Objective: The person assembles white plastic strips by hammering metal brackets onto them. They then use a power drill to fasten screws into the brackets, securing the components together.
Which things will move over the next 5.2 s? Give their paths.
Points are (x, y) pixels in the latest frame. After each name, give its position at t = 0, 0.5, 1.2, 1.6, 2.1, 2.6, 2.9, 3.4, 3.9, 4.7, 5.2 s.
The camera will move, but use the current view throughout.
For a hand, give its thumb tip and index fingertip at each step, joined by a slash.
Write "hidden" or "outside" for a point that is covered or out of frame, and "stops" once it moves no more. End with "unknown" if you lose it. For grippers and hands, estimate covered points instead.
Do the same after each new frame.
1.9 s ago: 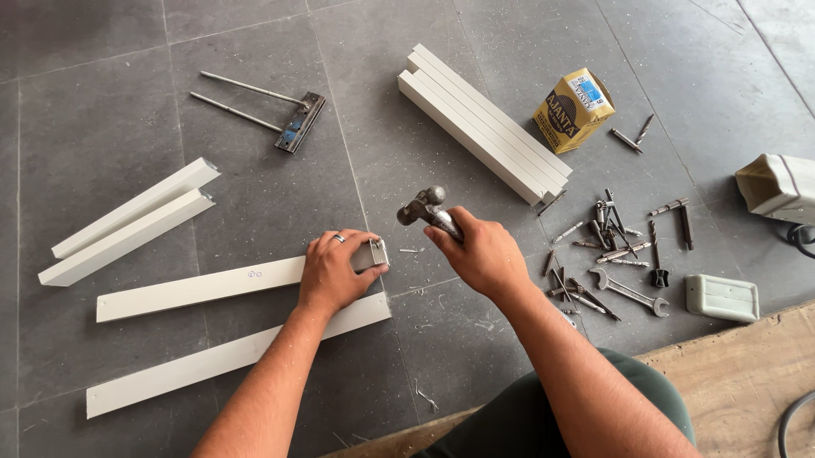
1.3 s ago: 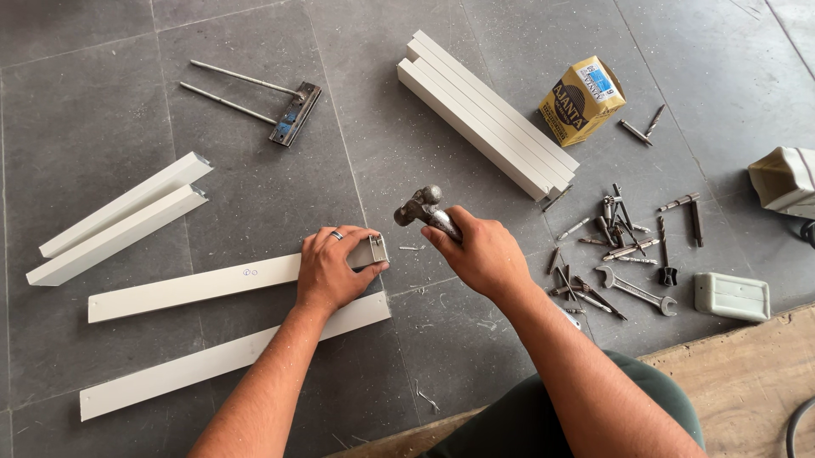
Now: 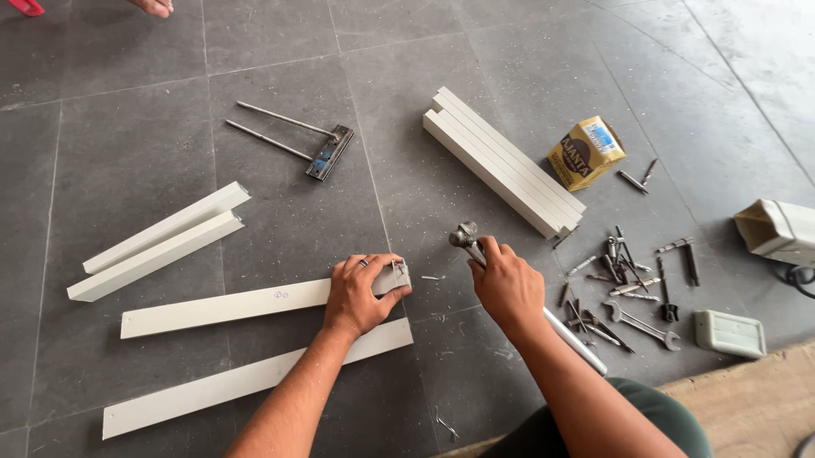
small metal bracket: (392, 276) (424, 278) hidden hidden hidden (488, 321) stops
long white strip: (261, 303) (261, 303) (261, 303) (270, 300) (260, 307) (272, 323) (273, 329) (251, 337) (269, 332) (253, 336) (138, 297)
long white strip: (259, 377) (259, 377) (289, 336) (279, 323) (285, 324) (277, 342) (277, 350) (278, 356) (277, 357) (256, 349) (151, 313)
left hand: (409, 290)/(396, 261) (433, 287)/(425, 253) (333, 315)/(345, 295) (313, 285)/(303, 261) (317, 286)/(305, 271) (329, 294)/(323, 285) (329, 294)/(317, 286) (334, 317)/(314, 279) (327, 290)/(323, 287) (305, 323)/(298, 293) (225, 307)/(197, 208)
right hand: (470, 261)/(485, 246) (434, 268)/(446, 249) (425, 314)/(431, 263) (436, 289)/(437, 259) (441, 282)/(440, 258) (427, 295)/(433, 275) (429, 298)/(436, 279) (429, 292)/(435, 277) (432, 288)/(437, 271) (414, 298)/(431, 247) (424, 290)/(439, 252)

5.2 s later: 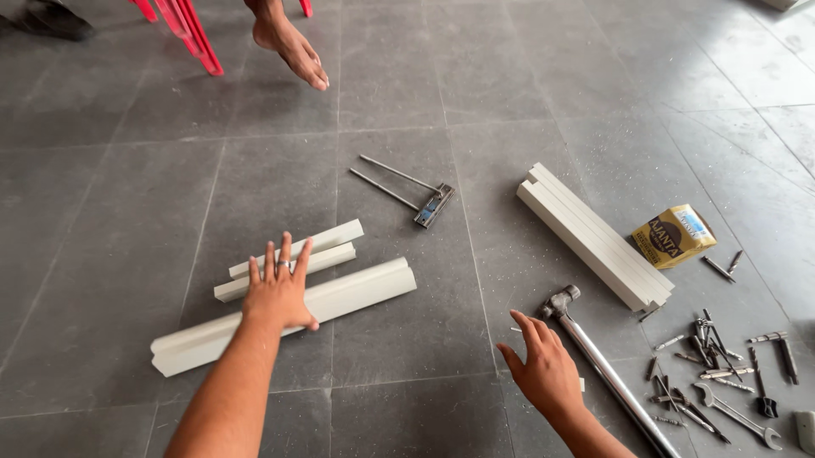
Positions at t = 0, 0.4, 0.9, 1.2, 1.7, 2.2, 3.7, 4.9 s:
long white strip: (287, 307) (287, 296) (272, 308) (273, 312) (280, 311) (116, 348) (80, 381) (80, 381)
long white strip: (293, 322) (290, 315) (269, 323) (268, 319) (276, 319) (129, 355) (90, 388) (90, 388)
short white strip: (303, 247) (303, 247) (303, 247) (296, 251) (292, 282) (101, 342) (54, 372) (54, 372)
short white strip: (293, 271) (293, 271) (293, 271) (293, 271) (285, 295) (108, 347) (58, 382) (58, 382)
white plastic strip: (579, 248) (579, 248) (579, 248) (579, 248) (579, 248) (579, 248) (390, 310) (344, 348)
white plastic strip: (590, 242) (590, 242) (590, 242) (590, 242) (590, 242) (590, 242) (408, 298) (352, 334)
white plastic strip: (597, 233) (597, 233) (597, 233) (597, 233) (597, 233) (597, 233) (424, 282) (416, 323)
white plastic strip: (605, 225) (605, 225) (605, 225) (605, 225) (605, 225) (605, 225) (439, 270) (429, 302)
left hand: (313, 332)/(309, 240) (318, 332)/(320, 252) (325, 326)/(312, 282) (326, 322)/(317, 290) (326, 326)/(307, 271) (141, 386)/(88, 359) (428, 333)/(404, 309) (353, 310)/(343, 317)
right hand: (499, 346)/(516, 312) (477, 345)/(486, 312) (384, 312)/(372, 264) (360, 279)/(359, 249) (368, 262)/(341, 248) (540, 255)/(545, 225) (388, 345)/(430, 308) (446, 345)/(446, 321)

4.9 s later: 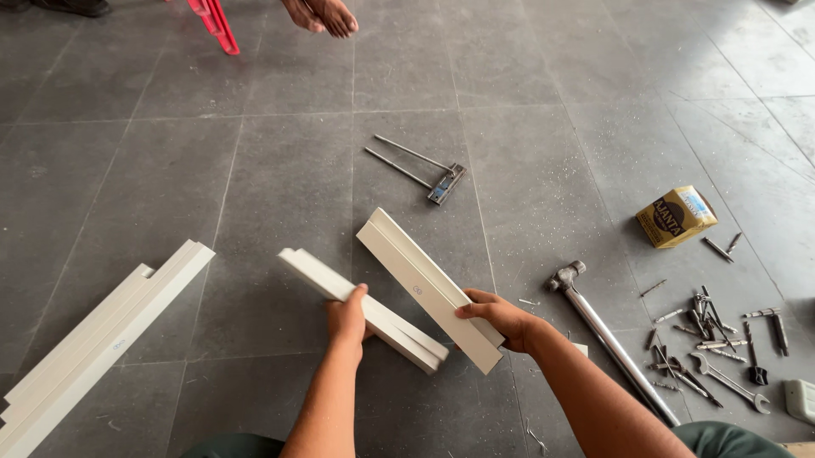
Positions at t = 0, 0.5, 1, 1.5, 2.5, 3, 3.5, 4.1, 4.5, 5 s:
small metal bracket: (581, 350) (581, 350) (581, 350) (581, 350) (581, 350) (581, 350) (568, 350) (542, 351) (542, 352) (522, 327)
white plastic strip: (360, 316) (289, 298) (273, 300) stops
white plastic strip: (365, 305) (283, 281) (253, 292) stops
white plastic strip: (427, 296) (416, 283) (416, 283) (416, 329) (426, 343) (421, 341) (414, 334) (417, 359) stops
white plastic strip: (439, 277) (423, 271) (420, 270) (415, 318) stops
left hand: (365, 284)/(353, 293) (301, 270)/(270, 266) (286, 277)/(248, 259) (407, 316)/(410, 306) (416, 361)/(417, 308) (393, 345)/(421, 306) (403, 348)/(411, 313) (407, 370)/(412, 337) (449, 381)/(444, 327) (493, 326)/(489, 308)
right hand: (455, 318)/(455, 297) (463, 335)/(467, 301) (465, 326)/(467, 292) (484, 324)/(472, 299) (494, 338)/(507, 298) (556, 322)/(553, 294) (545, 351)/(544, 329) (526, 337)/(511, 323) (512, 330)/(518, 337) (509, 316)/(504, 332)

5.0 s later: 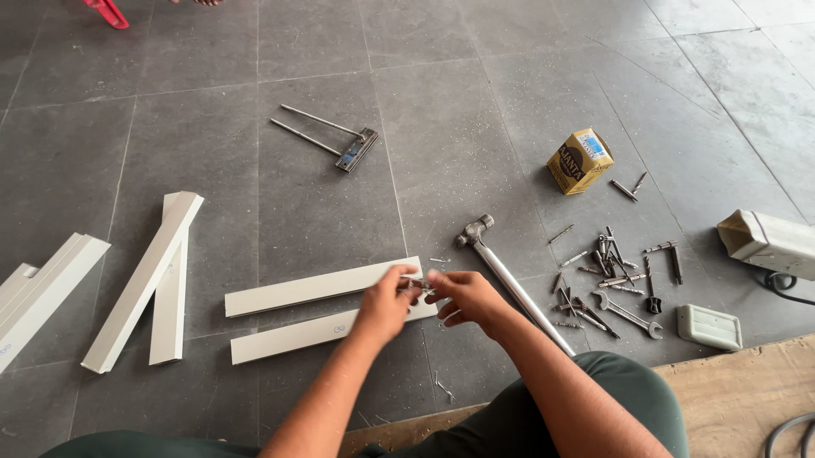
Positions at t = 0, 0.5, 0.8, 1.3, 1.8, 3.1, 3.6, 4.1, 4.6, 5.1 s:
ball-peen hammer: (512, 284) (512, 284) (512, 284) (512, 284) (512, 284) (500, 271) (505, 298) (481, 238) stops
small metal bracket: (414, 284) (422, 288) (425, 307) (425, 307) (427, 308) (428, 308) (424, 307) (423, 304) (411, 270) (412, 270)
left hand: (417, 287)/(414, 271) (428, 305)/(415, 275) (424, 330)/(415, 297) (422, 330)/(415, 301) (423, 330)/(415, 301) (427, 327)/(419, 300) (430, 328)/(419, 299) (431, 324)/(418, 297) (414, 294)/(405, 265) (413, 295)/(407, 268)
right hand: (431, 276)/(432, 292) (428, 287)/(435, 302) (455, 255)/(463, 270) (452, 250)/(456, 265) (451, 247)/(455, 263) (496, 285)/(501, 269) (493, 311)/(503, 305) (477, 257)/(483, 260) stops

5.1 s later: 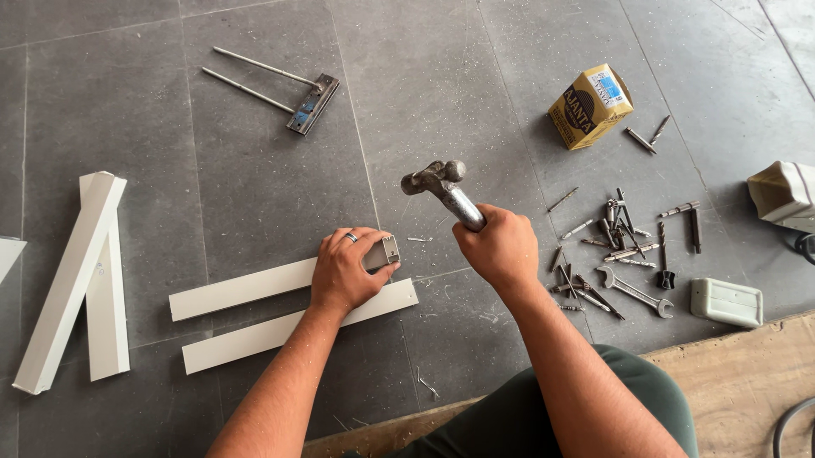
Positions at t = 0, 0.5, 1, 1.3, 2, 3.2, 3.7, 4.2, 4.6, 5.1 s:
ball-peen hammer: (463, 210) (479, 259) (504, 236) (507, 237) (495, 250) stops
small metal bracket: (383, 252) (389, 251) (375, 231) (350, 267) (219, 288) (242, 262) (254, 271) (264, 266) (230, 251) (228, 242)
white plastic strip: (299, 327) (299, 327) (299, 327) (299, 327) (297, 316) (323, 235) (341, 220) (356, 222) (358, 212) (326, 322)
white plastic strip: (283, 279) (282, 279) (280, 278) (280, 278) (280, 278) (320, 206) (351, 188) (351, 188) (351, 189) (313, 308)
left hand: (394, 265)/(385, 236) (399, 265)/(388, 236) (388, 246)/(370, 220) (361, 278)/(343, 245) (238, 304)/(222, 269) (262, 271)/(243, 247) (271, 277)/(249, 255) (283, 278)/(258, 251) (250, 261)/(223, 239) (251, 257)/(219, 231)
right hand: (465, 226)/(470, 227) (461, 255)/(470, 256) (475, 218)/(497, 228) (474, 220)/(498, 218) (384, 309)/(367, 264) (396, 190)/(356, 164) (328, 260)/(320, 227) (339, 255)/(324, 223) (367, 229)/(331, 179) (298, 302)/(312, 298)

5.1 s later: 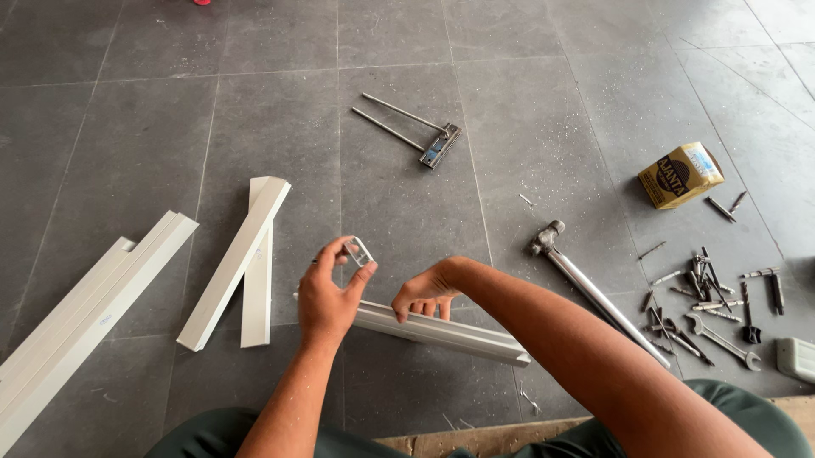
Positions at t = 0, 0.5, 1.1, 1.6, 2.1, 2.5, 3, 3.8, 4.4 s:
small metal bracket: (358, 252) (374, 262) (368, 260) (376, 264) (455, 290) (468, 309) (478, 318) stops
white plastic strip: (420, 337) (420, 340) (418, 326) (412, 319) (404, 312) (397, 318) (398, 317) (390, 317) (390, 318)
white plastic strip: (414, 322) (412, 298) (412, 298) (410, 296) (406, 290) stops
left hand: (376, 267)/(352, 242) (387, 275)/(368, 251) (384, 273)/(364, 248) (392, 279)/(373, 253) (470, 308)/(457, 277) (486, 323)/(460, 298) (487, 334)/(477, 313) (482, 338)/(468, 301) (485, 334)/(476, 301)
right hand: (399, 315)/(399, 316) (442, 283)/(441, 280) (461, 334)/(454, 322) (475, 344)/(466, 286) (511, 314)/(513, 308) (491, 307)/(494, 308) (483, 316)/(485, 299) (494, 308)/(497, 306) (503, 312)/(499, 307)

